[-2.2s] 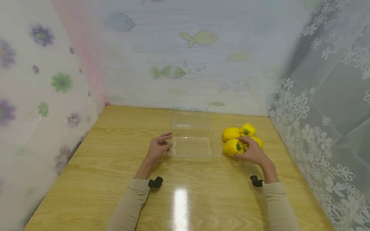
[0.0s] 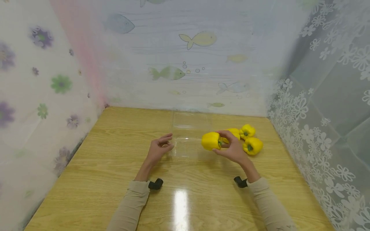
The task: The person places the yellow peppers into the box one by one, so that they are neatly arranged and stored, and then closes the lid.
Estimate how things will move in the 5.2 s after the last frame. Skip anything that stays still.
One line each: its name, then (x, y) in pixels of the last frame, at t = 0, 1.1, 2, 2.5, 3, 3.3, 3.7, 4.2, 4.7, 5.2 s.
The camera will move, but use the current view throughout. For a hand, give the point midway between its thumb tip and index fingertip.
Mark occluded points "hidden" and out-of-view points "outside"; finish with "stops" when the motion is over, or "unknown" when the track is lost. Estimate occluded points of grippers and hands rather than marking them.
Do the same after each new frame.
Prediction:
yellow bell pepper: (212, 141) (200, 142) (193, 138) (190, 140) (187, 142) (186, 140) (185, 141) (184, 140) stops
right hand: (213, 141) (201, 142) (194, 138) (191, 138) (188, 139) (188, 137) (186, 138) (185, 138) stops

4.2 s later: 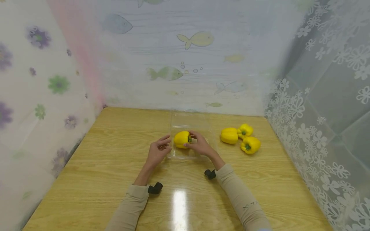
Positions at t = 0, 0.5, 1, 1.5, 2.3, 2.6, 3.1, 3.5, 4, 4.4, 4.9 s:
right hand: (184, 137) (184, 137) (183, 135) (183, 135) (186, 133) (191, 131) (209, 128) (222, 129) (229, 131) (229, 134) (225, 135)

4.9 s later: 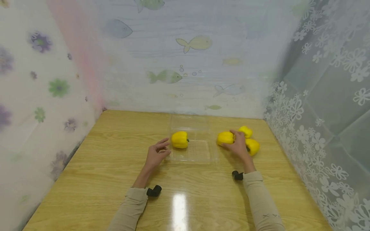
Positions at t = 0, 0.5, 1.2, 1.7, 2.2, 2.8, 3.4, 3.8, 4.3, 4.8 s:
yellow bell pepper: (225, 139) (225, 139) (225, 139) (225, 140) (224, 140) (226, 137) (225, 134) (222, 135) (217, 136) (213, 137)
right hand: (225, 137) (225, 137) (225, 137) (225, 137) (225, 138) (227, 136) (226, 134) (223, 134) (217, 136) (214, 136)

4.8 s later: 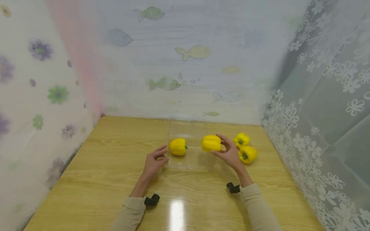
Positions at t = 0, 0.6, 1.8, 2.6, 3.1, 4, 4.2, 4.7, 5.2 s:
yellow bell pepper: (211, 144) (206, 145) (199, 146) (197, 148) stops
right hand: (212, 143) (207, 143) (199, 143) (197, 145) (196, 146) (197, 145) (196, 145) (196, 145) (201, 141)

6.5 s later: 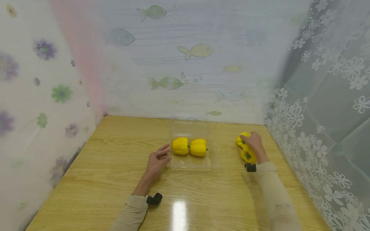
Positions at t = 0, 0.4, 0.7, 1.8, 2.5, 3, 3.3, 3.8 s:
yellow bell pepper: (243, 140) (242, 139) (235, 139) (226, 138) stops
right hand: (245, 134) (240, 136) (235, 135) (226, 135) stops

